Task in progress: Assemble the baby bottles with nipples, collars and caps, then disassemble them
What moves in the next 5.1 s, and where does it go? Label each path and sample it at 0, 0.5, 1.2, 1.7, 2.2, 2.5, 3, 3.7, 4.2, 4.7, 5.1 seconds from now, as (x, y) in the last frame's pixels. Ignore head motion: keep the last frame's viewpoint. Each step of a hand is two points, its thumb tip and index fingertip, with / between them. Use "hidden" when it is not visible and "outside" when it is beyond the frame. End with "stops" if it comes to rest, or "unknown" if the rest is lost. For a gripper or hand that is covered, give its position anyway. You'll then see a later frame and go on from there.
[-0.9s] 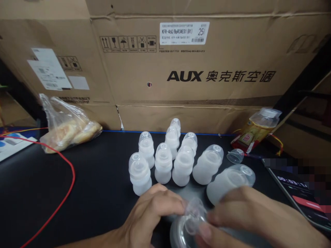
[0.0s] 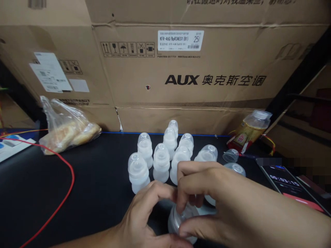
frosted baby bottle body: (180, 229) (180, 225) (180, 224) (180, 224) (179, 223) (178, 224) (178, 225) (177, 220) stops
clear nipple with collar: (185, 216) (184, 211) (184, 212) (184, 215) (184, 212) (183, 213) (183, 214) (180, 206) stops
left hand: outside/(177, 209) outside/(176, 207) outside/(181, 198) outside/(184, 204) outside/(183, 204) outside/(180, 207) outside/(184, 206) (192, 235)/(177, 202) (192, 236)/(176, 204) (185, 230)/(177, 202) (190, 236)/(177, 205)
right hand: (180, 230)/(178, 217) (193, 218)/(182, 210) (180, 209)/(179, 204) (190, 221)/(189, 213) (179, 203)/(178, 201) (189, 223)/(184, 216) (190, 215)/(182, 211) (177, 205)/(177, 202) (174, 207)/(176, 205) (175, 196)/(175, 203) (174, 197)/(178, 206)

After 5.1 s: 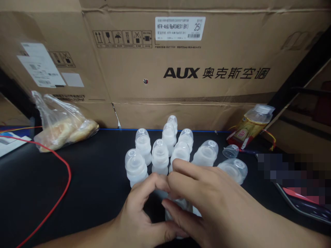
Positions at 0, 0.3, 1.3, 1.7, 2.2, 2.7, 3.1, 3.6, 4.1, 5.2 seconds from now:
frosted baby bottle body: (175, 219) (175, 219) (176, 223) (176, 222) (174, 218) (172, 213) stops
clear nipple with collar: (178, 203) (179, 202) (181, 211) (182, 209) (179, 206) (176, 201) (175, 201) (174, 198) stops
left hand: (189, 233)/(176, 202) (188, 231)/(174, 199) outside/(176, 207) outside/(173, 208) outside/(175, 206) (190, 231)/(173, 203) (187, 233)/(171, 203) (183, 221)/(173, 198) (182, 220)/(172, 198) (181, 220)/(171, 198)
right hand: (172, 194)/(177, 204) (172, 192)/(174, 201) (187, 225)/(188, 219) (181, 217)/(181, 215) (179, 211)/(173, 210) (172, 209)/(170, 203) (170, 210)/(169, 206) (168, 206)/(169, 204) (169, 203)/(168, 203) (163, 200)/(163, 196)

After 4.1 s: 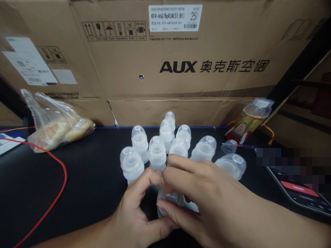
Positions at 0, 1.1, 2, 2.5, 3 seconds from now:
right hand: (165, 201)/(164, 201) (160, 198)/(159, 194) (165, 198)/(165, 200) (164, 196)/(165, 200) (170, 195)/(162, 199)

